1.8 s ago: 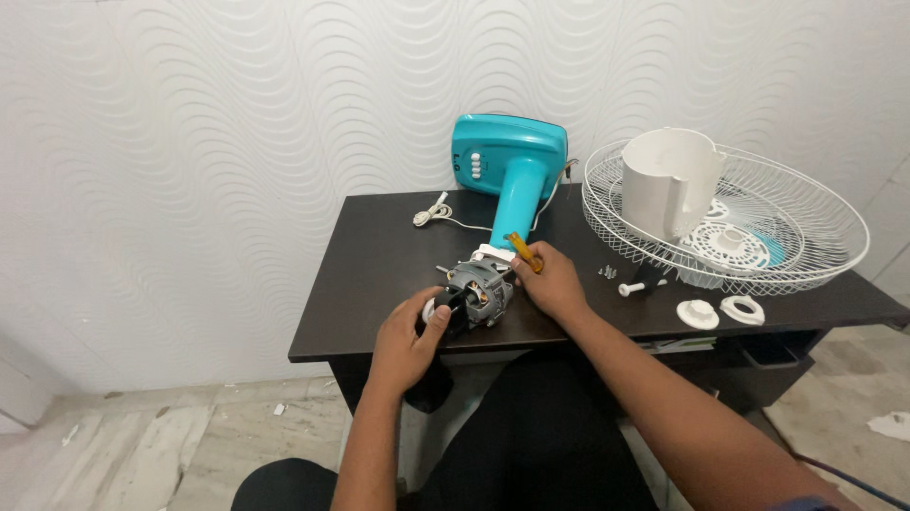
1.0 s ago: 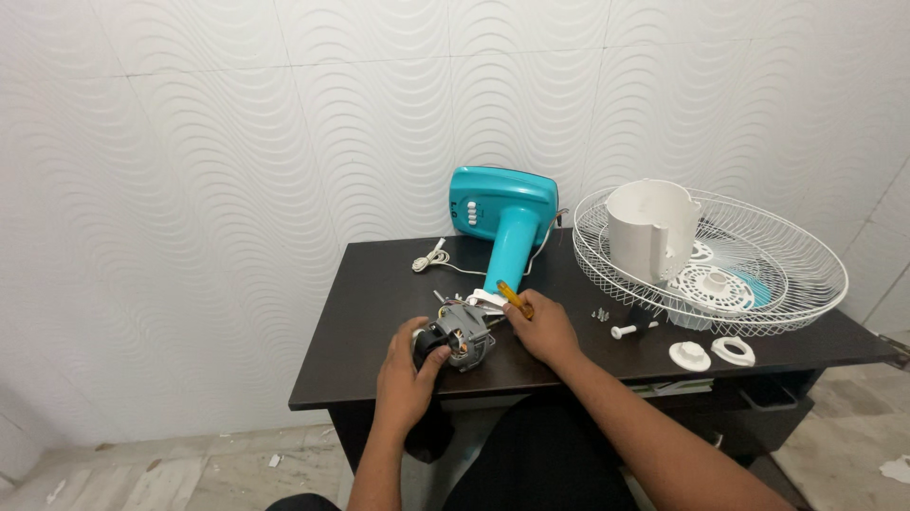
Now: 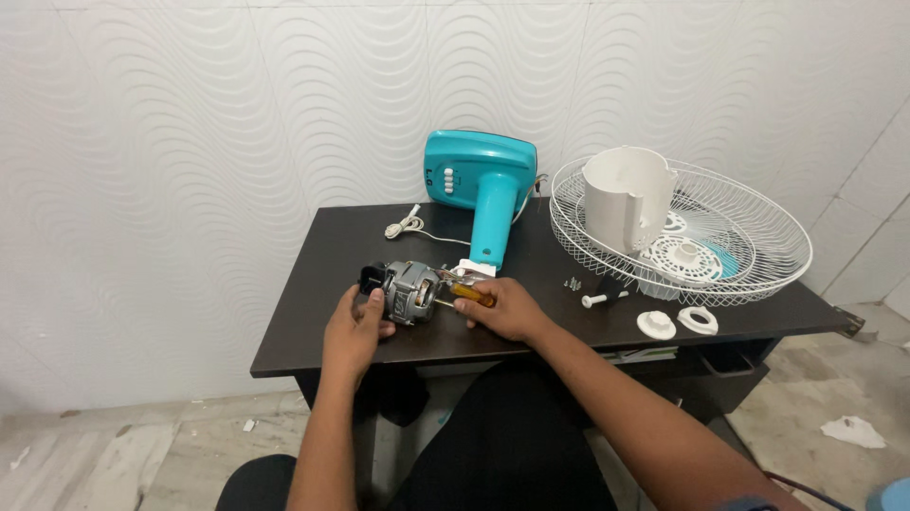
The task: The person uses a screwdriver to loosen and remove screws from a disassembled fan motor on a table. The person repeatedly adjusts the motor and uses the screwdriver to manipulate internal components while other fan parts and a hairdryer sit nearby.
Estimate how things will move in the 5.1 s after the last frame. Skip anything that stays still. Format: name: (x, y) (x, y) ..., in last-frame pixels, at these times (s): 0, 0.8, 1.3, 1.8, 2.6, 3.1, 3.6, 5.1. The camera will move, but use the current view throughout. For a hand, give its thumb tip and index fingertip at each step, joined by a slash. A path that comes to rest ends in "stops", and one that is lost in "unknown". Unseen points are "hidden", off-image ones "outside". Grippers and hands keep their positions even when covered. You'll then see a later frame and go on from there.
grey metal fan motor: (402, 291) (411, 286) (410, 279) (402, 276) (419, 286) stops
yellow-handled screwdriver: (473, 295) (468, 313) (464, 311) (465, 307) (473, 287) stops
left hand: (378, 291)/(357, 287) (381, 246)/(365, 260) (388, 259)/(376, 257) (377, 275)/(375, 259) (397, 301)/(394, 264) (393, 311)/(394, 275) (387, 313)/(391, 279) (394, 311)/(393, 281)
right hand: (457, 304)/(469, 315) (455, 330)/(464, 334) (454, 328)/(463, 325) (456, 317)/(461, 310) (468, 296)/(476, 285) (466, 284)/(468, 279) (467, 284)/(469, 278) (464, 286)/(469, 285)

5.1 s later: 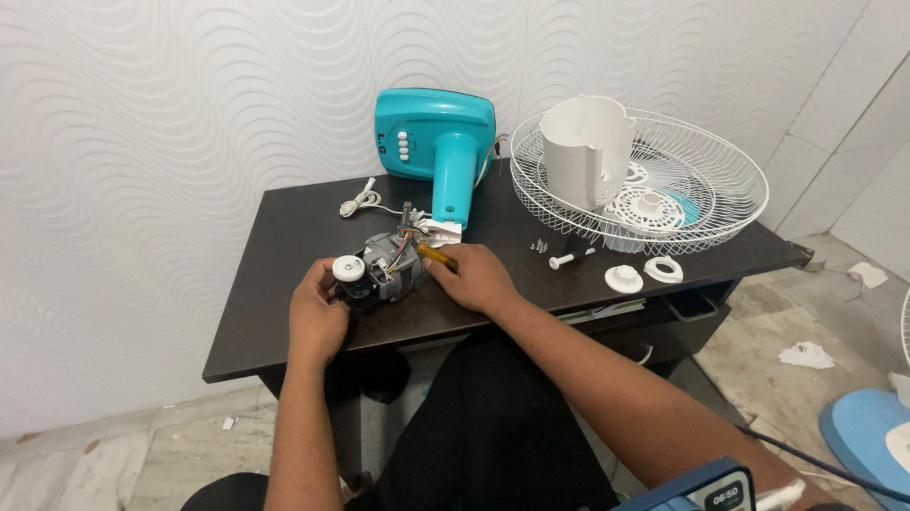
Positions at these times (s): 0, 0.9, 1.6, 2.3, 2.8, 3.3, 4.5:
yellow-handled screwdriver: (438, 257) (433, 262) (433, 261) (436, 260) (435, 259) (434, 262) (498, 261)
left hand: (356, 297)/(351, 266) (355, 302)/(356, 270) (400, 300)/(352, 273) (398, 298)/(351, 266) (398, 297)/(350, 265) (399, 300)/(352, 266) (389, 300)/(350, 267)
right hand: (426, 263)/(433, 262) (408, 281)/(429, 264) (410, 281)/(430, 262) (411, 281)/(433, 261) (412, 280)/(433, 261) (411, 282)/(432, 268) (493, 236)/(465, 261)

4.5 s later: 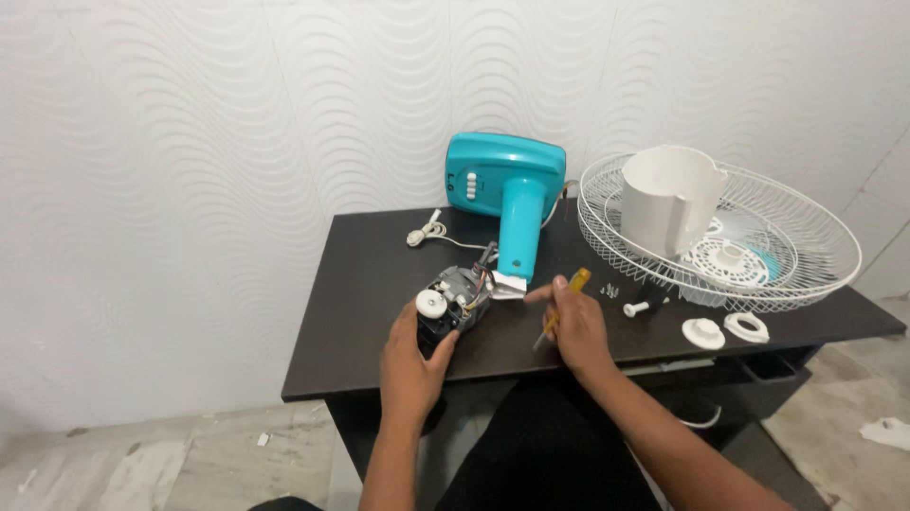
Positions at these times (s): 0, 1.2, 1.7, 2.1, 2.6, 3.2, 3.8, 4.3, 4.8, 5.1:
yellow-handled screwdriver: (563, 302) (489, 345) (485, 354) (484, 354) (483, 347) (487, 351) stops
left hand: (454, 334)/(418, 299) (442, 349)/(422, 288) (453, 340)/(436, 287) (456, 338)/(443, 286) stops
right hand: (560, 278)/(528, 300) (473, 349)/(468, 331) (477, 356)/(471, 341) (487, 352)/(475, 349) (494, 341)/(478, 346) (505, 342)/(488, 355) (504, 343)/(489, 356) stops

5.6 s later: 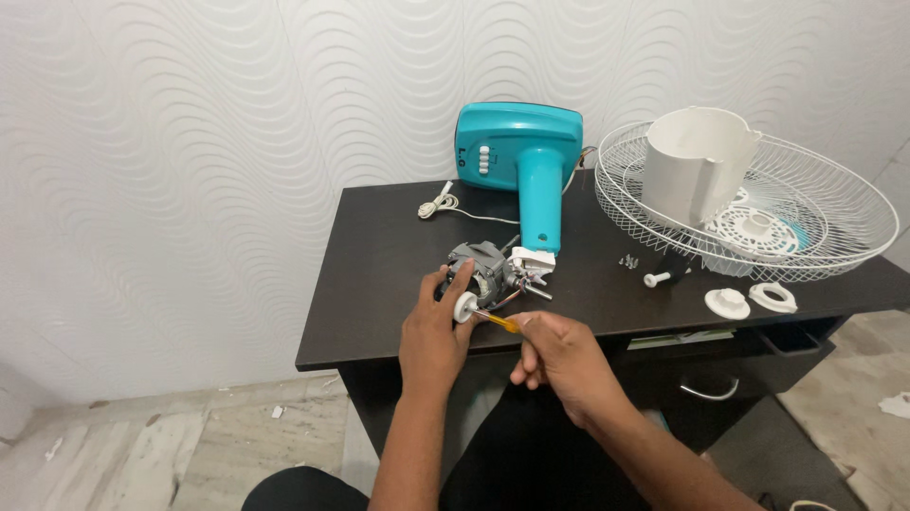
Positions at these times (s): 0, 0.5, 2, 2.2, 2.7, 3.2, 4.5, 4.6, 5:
yellow-handled screwdriver: (505, 324) (499, 325) (510, 324) (516, 328) (516, 325) (514, 325) (509, 311) (509, 313) (532, 308)
left hand: (483, 314)/(471, 260) (483, 313)/(470, 259) (483, 315)/(463, 259) (484, 318)/(474, 281) stops
right hand: (523, 318)/(503, 330) (512, 328)/(513, 335) (510, 327)/(509, 324) (507, 330)/(505, 311) (510, 330)/(508, 311) (508, 330)/(500, 308) (506, 321)/(504, 304) (507, 324)/(501, 305) (524, 312)/(528, 289)

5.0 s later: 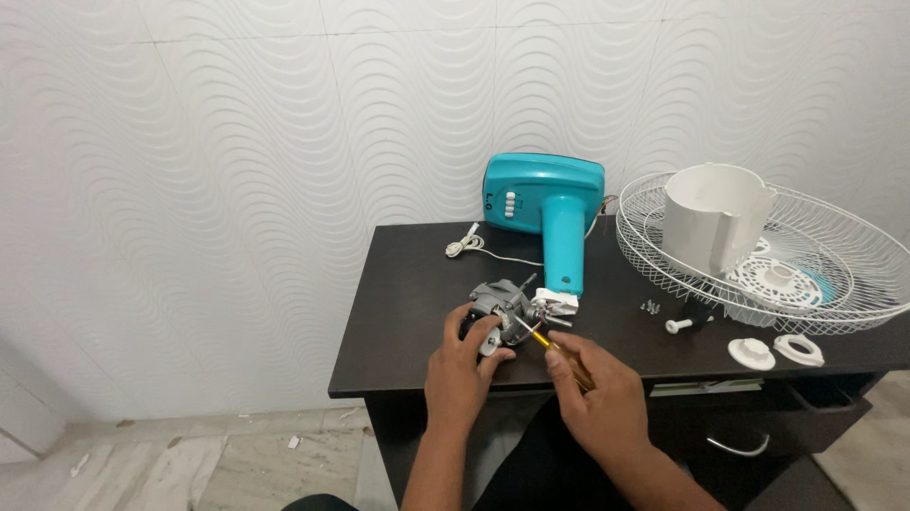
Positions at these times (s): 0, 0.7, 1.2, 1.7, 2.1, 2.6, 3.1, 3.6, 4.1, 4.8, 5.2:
grey metal fan motor: (499, 311) (500, 313) (501, 310) (501, 311) (500, 309) (503, 308) (503, 308) (505, 313) (517, 319) stops
yellow-handled screwdriver: (556, 352) (512, 353) (511, 354) (511, 357) (511, 354) (505, 360) (524, 353) (566, 365) (564, 366) (508, 337) (431, 354)
left hand: (517, 353)/(496, 319) (496, 360)/(497, 323) (495, 359)/(498, 319) (494, 361)/(499, 319) (494, 362)/(498, 319) (490, 366)/(502, 322) (503, 358)/(501, 319) (519, 369)/(507, 318) (544, 370)/(529, 335) (477, 315)/(495, 312) (406, 316)/(435, 322)
right hand: (549, 356)/(552, 333) (499, 357)/(501, 342) (501, 359)/(503, 340) (501, 360)/(503, 340) (499, 359)/(505, 341) (498, 365)/(509, 342) (515, 357)/(525, 338) (548, 369)/(558, 354) (552, 368)/(552, 354) (574, 354)/(576, 342) (601, 338)/(606, 333)

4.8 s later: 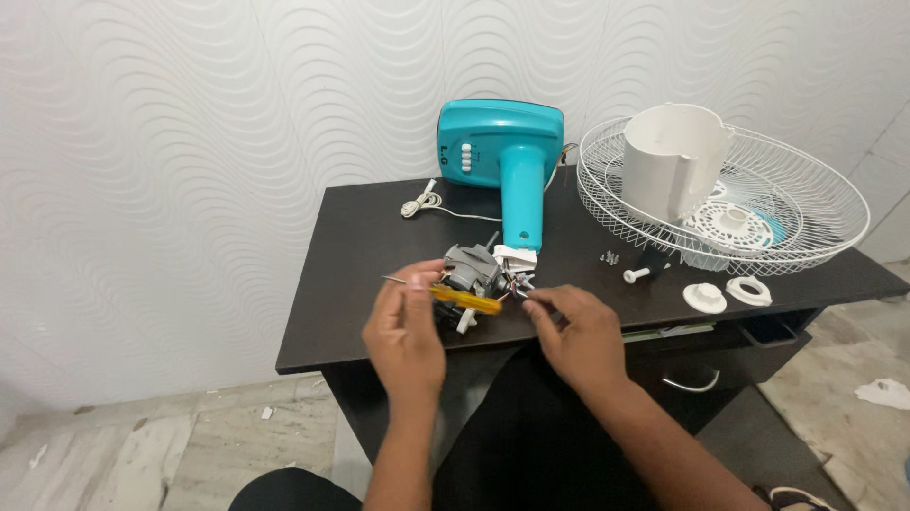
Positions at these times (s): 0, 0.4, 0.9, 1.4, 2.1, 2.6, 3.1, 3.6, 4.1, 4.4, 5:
yellow-handled screwdriver: (455, 295) (380, 318) (399, 325) (401, 327) (397, 327) (396, 327) (397, 328) (404, 325) (496, 333) (525, 308) (487, 334)
small metal screw: hidden hidden (558, 290) (564, 281) hidden hidden hidden (596, 259) stops
left hand: (420, 275)/(442, 270) (350, 280)/(383, 285) (381, 286)/(401, 294) (385, 287)/(405, 298) (379, 286)/(401, 296) (379, 285)/(403, 296) (378, 286)/(400, 295) (394, 285)/(406, 291) (485, 304)/(480, 299) (473, 312)/(471, 290) (444, 289)/(449, 274)
right hand: (528, 306)/(530, 294) (558, 288)/(563, 283) (535, 321)/(540, 307) (537, 312)/(544, 289) (555, 283)/(570, 263) (552, 281)/(578, 259) (551, 281)/(581, 256) (551, 303)/(571, 281) (491, 352)/(479, 327) (537, 324)/(520, 312) (506, 342)/(487, 330)

